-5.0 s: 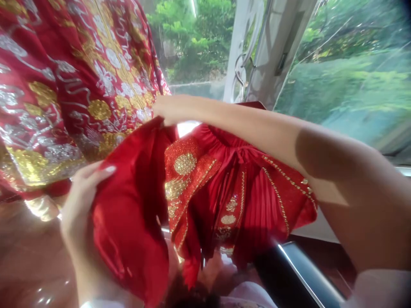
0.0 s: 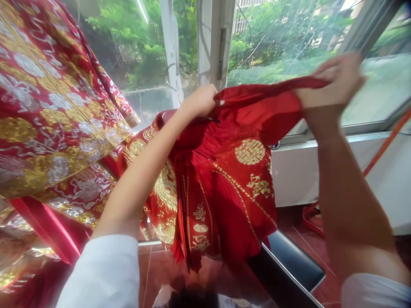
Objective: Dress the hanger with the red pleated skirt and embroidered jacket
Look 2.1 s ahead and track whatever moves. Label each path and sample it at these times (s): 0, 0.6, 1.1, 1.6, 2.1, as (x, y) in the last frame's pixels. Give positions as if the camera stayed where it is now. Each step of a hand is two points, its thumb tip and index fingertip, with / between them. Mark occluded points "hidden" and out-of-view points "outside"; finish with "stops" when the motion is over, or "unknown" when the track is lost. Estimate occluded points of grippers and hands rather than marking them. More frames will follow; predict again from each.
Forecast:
red jacket with gold embroidery: (238, 115) (275, 145) (200, 188) (190, 176) (192, 180)
left hand: (213, 105)/(213, 107) (238, 132)/(243, 124) (204, 170)/(199, 174) (159, 98)/(159, 118) (153, 143)/(142, 133)
right hand: (288, 88)/(292, 82) (335, 99)/(355, 107) unknown

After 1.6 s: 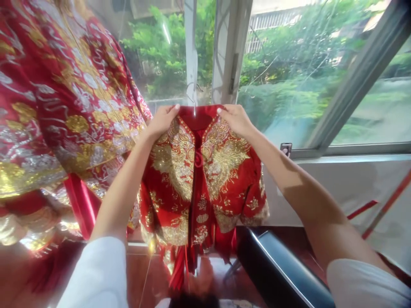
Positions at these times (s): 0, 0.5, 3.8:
left hand: (181, 108)/(178, 123) (171, 142)/(163, 134) (201, 244)/(200, 240)
right hand: (213, 112)/(216, 122) (231, 141)/(236, 132) (213, 247)/(215, 242)

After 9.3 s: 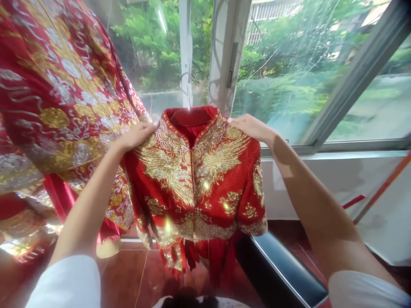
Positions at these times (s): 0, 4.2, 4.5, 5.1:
red jacket with gold embroidery: (194, 175) (262, 259) stops
red pleated skirt: (202, 261) (196, 181) stops
left hand: (160, 124)/(153, 138) (193, 187)/(194, 191) (193, 209)/(195, 218) (193, 200)/(193, 196)

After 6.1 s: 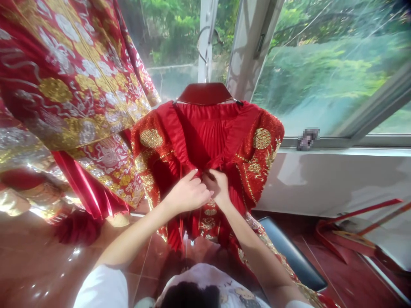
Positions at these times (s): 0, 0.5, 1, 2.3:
left hand: (212, 192)/(201, 196) (207, 191)/(200, 196) (207, 191)/(198, 197) (194, 181)/(191, 183)
right hand: (204, 174)/(205, 181) (205, 170)/(203, 173) (203, 171)/(202, 176) (197, 182)/(196, 185)

